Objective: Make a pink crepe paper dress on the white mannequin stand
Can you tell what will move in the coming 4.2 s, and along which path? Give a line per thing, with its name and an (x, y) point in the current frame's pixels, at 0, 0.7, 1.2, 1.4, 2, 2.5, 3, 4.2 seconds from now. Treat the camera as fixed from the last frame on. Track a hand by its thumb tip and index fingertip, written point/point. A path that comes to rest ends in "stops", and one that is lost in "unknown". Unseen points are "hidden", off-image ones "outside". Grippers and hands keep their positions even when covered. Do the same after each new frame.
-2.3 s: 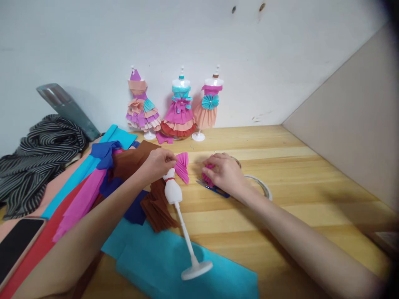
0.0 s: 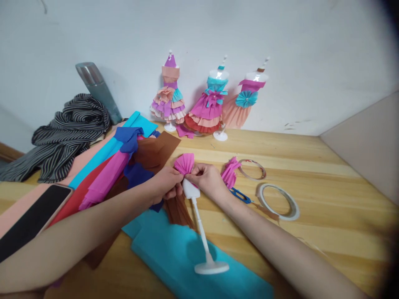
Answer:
white mannequin stand: (195, 203) (194, 203) (195, 203) (194, 202) (196, 203) (209, 203) (209, 197) (226, 198)
pink pleated crepe paper fan: (185, 165) (186, 164) (189, 164) (189, 163) (190, 163) (210, 151) (206, 153) (219, 155)
left hand: (186, 176)/(182, 187) (190, 175)/(190, 184) (188, 174)/(190, 183) (188, 174)/(190, 183) (192, 172)/(190, 184) (217, 168)/(205, 178) (207, 164)/(200, 175) (190, 148)/(187, 151)
right hand: (187, 174)/(192, 180) (188, 174)/(191, 181) (192, 175)/(190, 180) (192, 174)/(191, 180) (191, 174)/(199, 181) (204, 172)/(214, 172) (211, 163)/(213, 172) (218, 169)/(219, 173)

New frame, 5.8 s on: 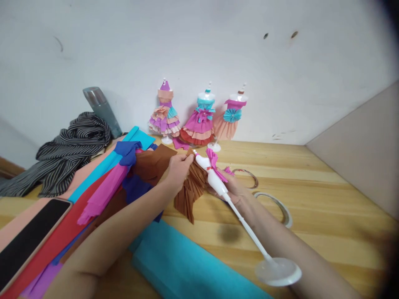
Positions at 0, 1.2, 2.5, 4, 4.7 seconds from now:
white mannequin stand: (227, 198) (234, 196) (219, 188) (218, 183) (226, 189)
pink pleated crepe paper fan: (213, 162) (231, 156) (226, 148) (220, 138) (204, 130)
right hand: (211, 169)/(210, 173) (224, 163)/(222, 168) (215, 163)/(225, 166) (216, 161)/(222, 160) (239, 168)/(235, 159)

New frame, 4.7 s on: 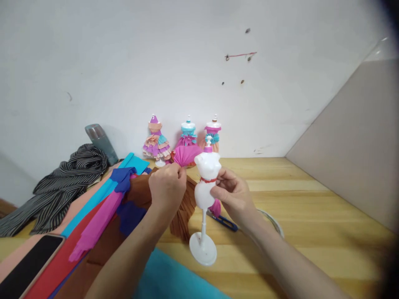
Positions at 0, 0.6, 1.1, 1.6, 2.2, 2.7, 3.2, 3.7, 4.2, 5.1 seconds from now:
white mannequin stand: (204, 206) (203, 206) (200, 208) (197, 204) (200, 199) (201, 194) (208, 177) (203, 178) (202, 178) (200, 186)
pink pleated crepe paper fan: (186, 156) (191, 162) (179, 164) (182, 169) (183, 152) (178, 155) (225, 175) (217, 170) (221, 177) (214, 168)
left hand: (180, 169)/(179, 179) (190, 172)/(186, 178) (189, 173)/(189, 171) (201, 179)/(196, 177) (178, 162)/(179, 170) (180, 161)/(181, 170) (209, 182)/(207, 194) (201, 179)/(204, 184) (204, 179)/(203, 183) (203, 177)/(203, 190)
right hand: (210, 187)/(210, 179) (211, 185)/(207, 178) (208, 189)/(205, 181) (200, 191)/(201, 184) (209, 186)/(207, 176) (208, 180)/(213, 173) (209, 178)/(218, 183) (202, 181)/(205, 177) (205, 180)/(208, 184) (203, 185)/(215, 191)

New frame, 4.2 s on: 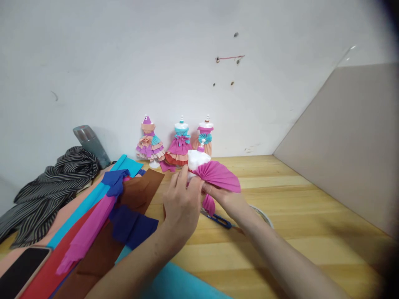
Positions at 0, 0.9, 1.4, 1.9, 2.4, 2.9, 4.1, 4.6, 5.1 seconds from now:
white mannequin stand: (196, 179) (195, 186) (196, 181) (198, 183) (200, 196) (199, 194) (199, 190) (198, 195) (198, 195)
pink pleated crepe paper fan: (215, 176) (208, 168) (211, 169) (209, 167) (201, 162) (188, 156) (197, 185) (203, 188) (201, 186)
left hand: (198, 179)/(198, 183) (197, 178)/(198, 190) (198, 178)/(199, 187) (196, 176)/(197, 187) (192, 174)/(194, 182) (185, 168)/(185, 177) (193, 178)/(188, 176) (196, 176)/(197, 182) (200, 171)/(199, 175)
right hand: (199, 180)/(202, 184) (198, 185)/(209, 190) (198, 184)/(209, 186) (198, 183)/(210, 189) (204, 179)/(206, 177) (204, 179)/(203, 177) (205, 178)/(203, 172) (202, 186)/(204, 184) (202, 186)/(204, 182)

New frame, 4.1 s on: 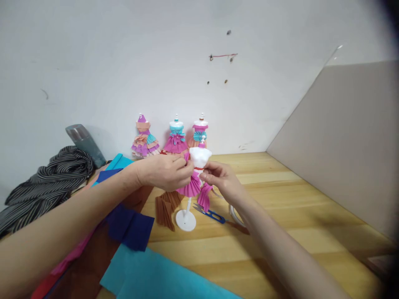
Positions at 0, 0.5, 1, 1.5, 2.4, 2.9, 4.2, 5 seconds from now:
pink pleated crepe paper fan: (190, 183) (196, 186) (193, 184) (191, 180) (193, 184) (187, 187) (191, 183) (191, 171)
left hand: (186, 176)/(182, 174) (189, 174)/(190, 180) (193, 169)/(191, 173) (196, 162)/(195, 168) (187, 179)/(180, 180) (186, 178)/(177, 179) (191, 171)/(195, 174) (190, 170)/(190, 173)
right hand: (198, 176)/(196, 170) (195, 184)/(197, 181) (195, 183)/(197, 179) (198, 183)/(200, 181) (196, 181)/(197, 180) (195, 182)/(194, 178) (195, 178)/(196, 176) (196, 177)/(193, 171)

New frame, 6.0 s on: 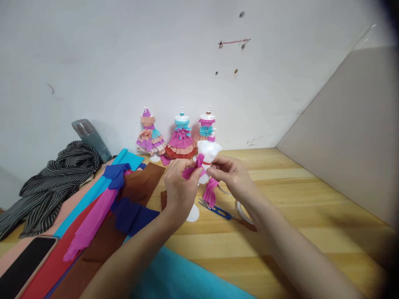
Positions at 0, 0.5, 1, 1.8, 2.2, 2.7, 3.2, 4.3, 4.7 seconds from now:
white mannequin stand: (202, 180) (203, 178) (205, 179) (198, 185) (195, 192) (195, 197) (205, 180) stops
pink pleated crepe paper fan: (195, 168) (210, 169) (210, 166) (166, 140) (162, 141) (166, 151) (240, 207) (243, 200) (237, 216)
left hand: (197, 167)/(197, 170) (199, 172)/(208, 176) (201, 170)/(207, 174) (166, 148)/(163, 147) (161, 148)/(157, 148) (163, 161)/(159, 161) (214, 208)/(227, 216) (229, 204)/(239, 211) (228, 196)/(230, 214)
right hand: (206, 169)/(202, 166) (206, 173)/(206, 168) (208, 172)/(209, 168) (204, 175)/(200, 168) (202, 184)/(199, 181) (201, 189)/(201, 187) (272, 194)/(258, 175) (233, 200)/(237, 204) (257, 216)/(252, 209)

